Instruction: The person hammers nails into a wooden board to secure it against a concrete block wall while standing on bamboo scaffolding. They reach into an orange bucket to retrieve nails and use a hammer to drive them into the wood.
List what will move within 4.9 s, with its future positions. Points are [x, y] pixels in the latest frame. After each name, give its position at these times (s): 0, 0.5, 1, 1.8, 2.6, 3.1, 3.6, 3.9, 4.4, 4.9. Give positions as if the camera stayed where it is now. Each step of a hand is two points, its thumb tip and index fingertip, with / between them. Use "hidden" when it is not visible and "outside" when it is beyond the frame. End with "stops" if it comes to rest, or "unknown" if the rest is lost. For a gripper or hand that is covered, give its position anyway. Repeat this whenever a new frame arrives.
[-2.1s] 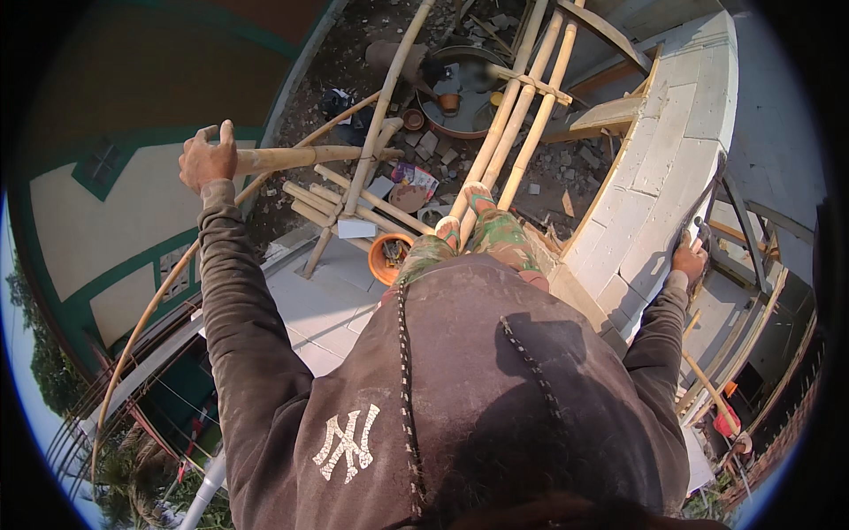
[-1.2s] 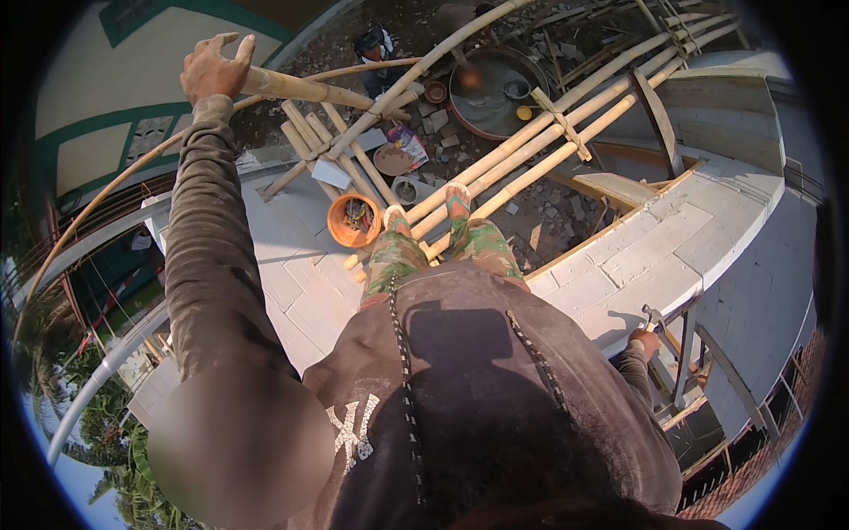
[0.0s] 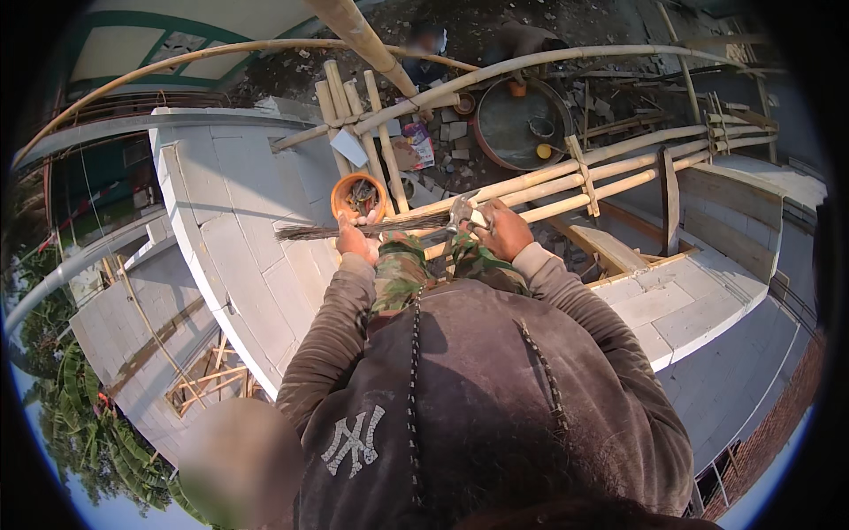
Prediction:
claw hammer: [471, 216] [474, 229] [375, 203] [353, 194] [353, 194] [353, 194] [353, 194] [353, 194] [353, 194] hidden
bent bundle of dark tie wire: [356, 229] [341, 248] [340, 215] [371, 171] stops
left hand: [340, 213]/[353, 220] [317, 257]/[330, 259] [328, 220]/[347, 235] [389, 246]/[370, 230] [351, 219]/[346, 225] [365, 230]/[367, 227] [367, 220]/[366, 215] [363, 217]/[363, 211] [367, 213]/[372, 213] [353, 206]/[357, 207]
right hand: [480, 234]/[480, 217] [492, 244]/[496, 238] [402, 220]/[408, 215] [431, 224]/[432, 217] [430, 233]/[441, 232] [489, 278]/[501, 266] [494, 279]/[501, 266] [496, 279]/[503, 266] [491, 270]/[505, 262] [658, 207]/[689, 205]

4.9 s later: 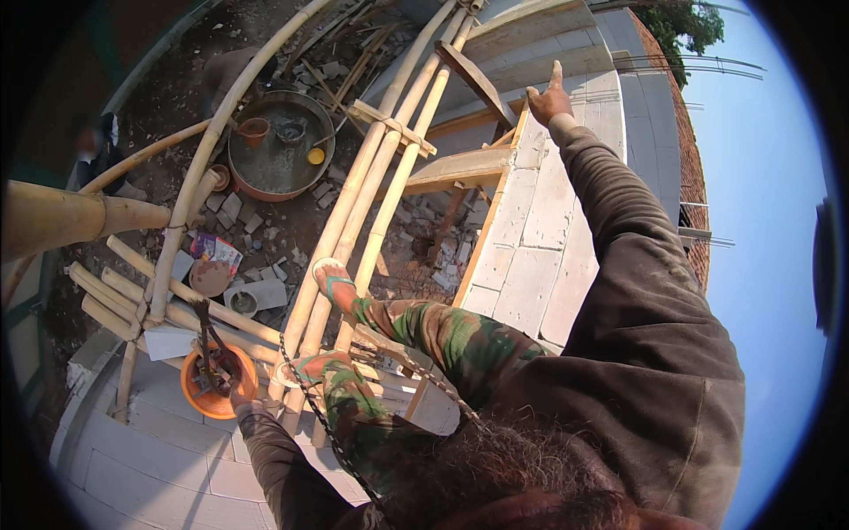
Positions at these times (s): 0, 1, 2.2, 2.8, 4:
left hand: [236, 387]/[239, 383] [352, 467]/[345, 462] [275, 476]/[253, 469] unknown
right hand: [531, 91]/[558, 66] [457, 249]/[453, 248] [465, 255]/[457, 252] [467, 366]/[469, 348] [434, 391]/[428, 388]

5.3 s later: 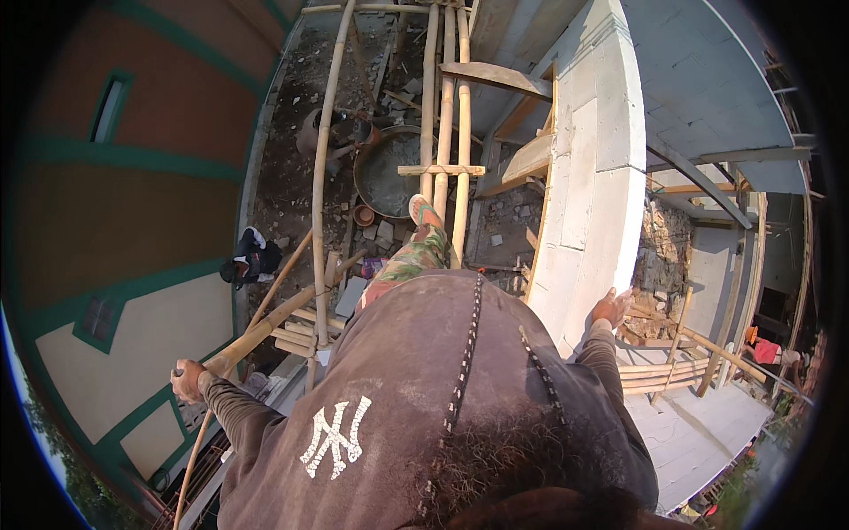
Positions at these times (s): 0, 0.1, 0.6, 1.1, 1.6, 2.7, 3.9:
left hand: [179, 359]/[174, 366] [179, 364]/[175, 373] [187, 375]/[186, 393] [198, 371]/[184, 397] [261, 351]/[245, 382] [486, 288]/[481, 297] [430, 280]/[434, 281]
right hand: [617, 294]/[634, 295] [616, 294]/[633, 294] [613, 258]/[625, 258] [564, 158]/[569, 163] [509, 40]/[515, 47] [419, 55]/[423, 61] [472, 107]/[469, 106]

